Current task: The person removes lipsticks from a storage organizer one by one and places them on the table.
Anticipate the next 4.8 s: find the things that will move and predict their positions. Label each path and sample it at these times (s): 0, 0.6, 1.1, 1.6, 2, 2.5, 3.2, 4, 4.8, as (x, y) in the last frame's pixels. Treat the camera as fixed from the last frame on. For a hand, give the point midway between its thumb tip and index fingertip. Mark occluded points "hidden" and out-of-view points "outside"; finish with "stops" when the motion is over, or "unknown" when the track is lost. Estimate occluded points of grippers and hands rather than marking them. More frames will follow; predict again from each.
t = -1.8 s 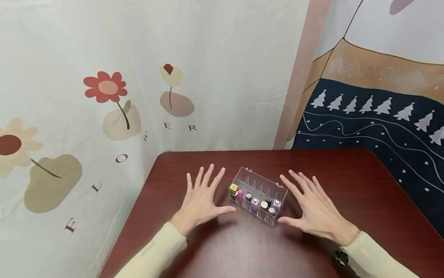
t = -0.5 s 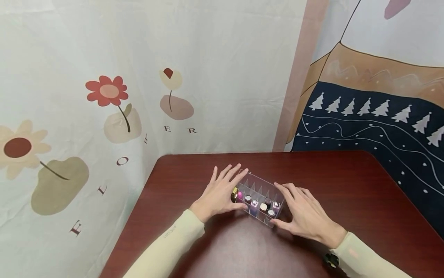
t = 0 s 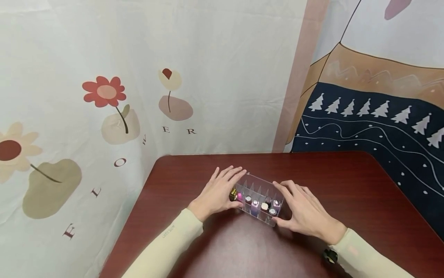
black lipstick: (268, 203) (270, 191) stops
pink and blue gradient lipstick: (277, 205) (278, 192) stops
dark metallic silver lipstick: (271, 215) (277, 202) (280, 199) stops
right hand: (267, 201) (269, 190) (270, 187) (268, 185) (267, 182) (266, 186) (265, 189) (264, 190) (265, 185)

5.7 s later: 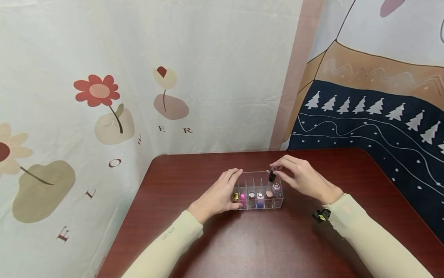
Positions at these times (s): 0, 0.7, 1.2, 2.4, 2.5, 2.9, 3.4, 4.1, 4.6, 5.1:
black lipstick: (272, 176) (281, 167) (287, 168) (287, 178) stops
right hand: (268, 172) (278, 164) (285, 165) (283, 173) (283, 173) (283, 173) (284, 172) (283, 171) (277, 176) (271, 184)

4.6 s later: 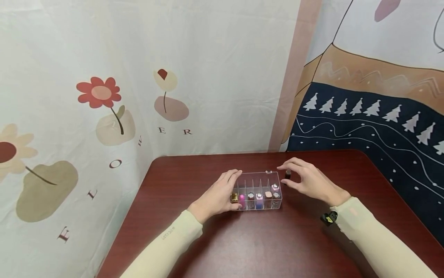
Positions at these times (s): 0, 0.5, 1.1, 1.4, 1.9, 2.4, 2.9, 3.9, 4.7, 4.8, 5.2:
right hand: (276, 177) (270, 184) (269, 186) (267, 187) (266, 189) (267, 189) (266, 188) (266, 183) (268, 180) stops

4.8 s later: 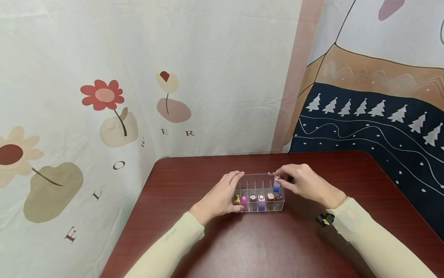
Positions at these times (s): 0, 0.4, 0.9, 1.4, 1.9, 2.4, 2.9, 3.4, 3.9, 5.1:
pink and blue gradient lipstick: (277, 185) (277, 182) (279, 179) (281, 174) (287, 172) (295, 168) (301, 166) (302, 170) (299, 174) (299, 177)
right hand: (270, 180) (270, 178) (274, 175) (279, 171) (284, 169) (293, 165) (297, 164) (297, 167) (296, 171) (294, 175)

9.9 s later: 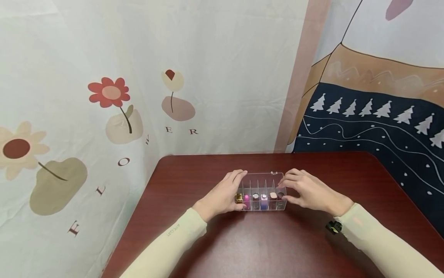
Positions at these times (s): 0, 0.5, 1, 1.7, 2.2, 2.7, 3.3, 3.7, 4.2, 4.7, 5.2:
dark metallic silver lipstick: (281, 198) (281, 198) (281, 198) (281, 198) (281, 197) (281, 195) (283, 190) (284, 184) (291, 178) (300, 175) (309, 174)
right hand: (276, 195) (274, 196) (274, 197) (274, 197) (275, 196) (275, 194) (278, 187) (282, 181) (289, 176) (296, 172) (307, 171)

